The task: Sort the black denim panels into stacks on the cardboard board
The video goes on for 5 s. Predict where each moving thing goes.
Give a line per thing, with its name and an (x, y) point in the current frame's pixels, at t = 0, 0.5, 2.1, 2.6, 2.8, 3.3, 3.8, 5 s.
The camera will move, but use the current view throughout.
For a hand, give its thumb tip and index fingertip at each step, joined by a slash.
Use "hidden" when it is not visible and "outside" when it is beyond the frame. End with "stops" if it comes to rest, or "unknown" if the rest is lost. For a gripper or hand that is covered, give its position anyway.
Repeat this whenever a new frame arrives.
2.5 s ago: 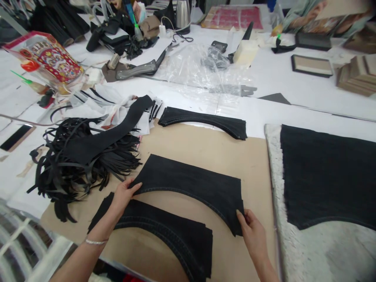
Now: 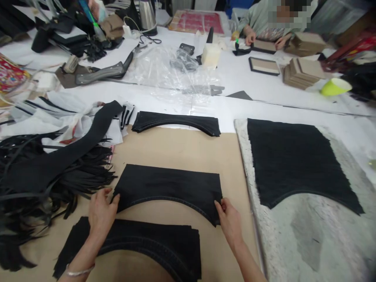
bunch of black arched denim panels: (170, 184) (172, 185) (180, 188) (363, 242) outside (340, 209) (340, 210) (316, 207)
left hand: (117, 193)/(111, 190) (126, 184)/(115, 181) unknown
right hand: (217, 202)/(220, 209) (220, 201)/(223, 202) (237, 198)/(235, 199) outside outside outside outside (362, 207)/(357, 206)

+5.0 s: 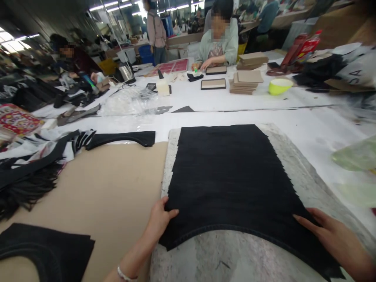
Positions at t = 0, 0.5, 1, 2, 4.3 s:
bunch of black arched denim panels: (228, 213) (225, 212) (231, 214) (246, 214) (150, 219)
left hand: (180, 212)/(178, 202) (179, 214)/(178, 201) (180, 213)/(179, 200) (183, 217)/(190, 210) (51, 267)/(58, 252)

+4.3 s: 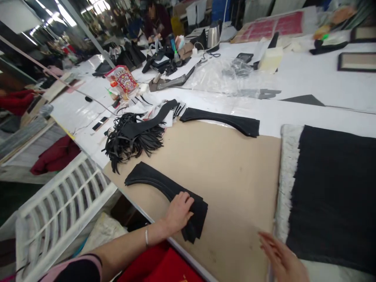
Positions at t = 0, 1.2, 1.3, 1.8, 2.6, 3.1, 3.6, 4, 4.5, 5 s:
black arched denim panel: (167, 185) (160, 179) (159, 179) (161, 178) (190, 164) (191, 163) (197, 162) stops
left hand: (191, 213)/(194, 205) (182, 200)/(183, 199) (182, 191)/(183, 192) (173, 188)/(175, 180) (161, 155)/(161, 155) (169, 163)/(170, 155) (166, 141)/(169, 141) (166, 138)/(169, 138) (145, 201)/(152, 204) (179, 197)/(180, 202)
right hand: (270, 246)/(263, 238) (188, 204)/(186, 204) (193, 195)/(192, 187) (183, 182)/(190, 185) (234, 184)/(240, 185) (210, 190)/(215, 178) (216, 189)/(220, 181) (187, 209)/(189, 203) (185, 211)/(184, 208) (186, 201)/(184, 205)

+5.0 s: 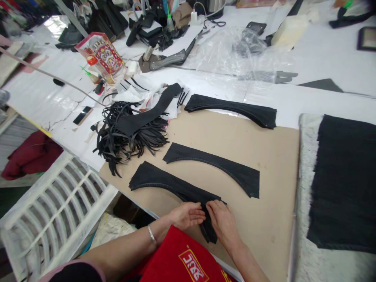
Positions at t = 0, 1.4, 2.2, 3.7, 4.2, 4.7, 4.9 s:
black arched denim panel: (177, 186) (198, 184) (214, 158) (212, 161) stops
left hand: (203, 205)/(203, 209) (159, 169)/(155, 167) (177, 156)/(172, 157) (172, 154)/(169, 156) (171, 155)/(166, 155) (184, 157)/(185, 150) (201, 166)/(209, 160)
right hand: (210, 206)/(206, 210) (236, 207)/(236, 208) (256, 180)/(257, 185) unknown

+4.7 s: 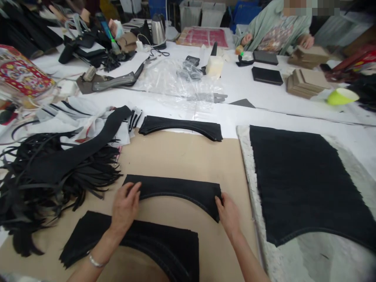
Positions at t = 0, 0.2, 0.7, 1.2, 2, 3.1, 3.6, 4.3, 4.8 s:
black arched denim panel: (138, 235) (138, 235) (138, 235) (137, 231) (139, 233) (163, 229) (169, 213) (171, 191) (174, 192)
left hand: (138, 194)/(139, 183) (161, 199)/(169, 188) (169, 201)/(174, 191) (168, 245)/(171, 235) (167, 252)/(170, 251) (92, 232)/(94, 225) (102, 219)/(104, 210) (123, 195)/(120, 197) (122, 196)/(118, 200)
right hand: (218, 198)/(219, 202) (217, 197)/(218, 201) (201, 203)/(199, 195) (199, 222)/(196, 217) (199, 268)/(197, 262) unknown

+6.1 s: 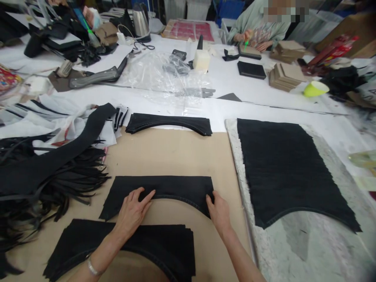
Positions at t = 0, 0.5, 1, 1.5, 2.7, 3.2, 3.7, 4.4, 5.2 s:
black arched denim panel: (129, 238) (129, 238) (129, 238) (133, 238) (112, 247) (152, 233) (157, 214) (162, 193) (168, 192)
left hand: (148, 201)/(154, 191) (148, 202)/(154, 191) (155, 226)/(160, 216) (169, 276)/(172, 269) (117, 253)/(142, 262) (67, 251)/(66, 244) (79, 230)/(83, 223) (109, 201)/(102, 205) (107, 203)/(104, 206)
right hand: (209, 195)/(209, 196) (193, 203)/(192, 196) (195, 225)/(192, 219) (194, 263)/(192, 259) (138, 277)/(141, 263) unknown

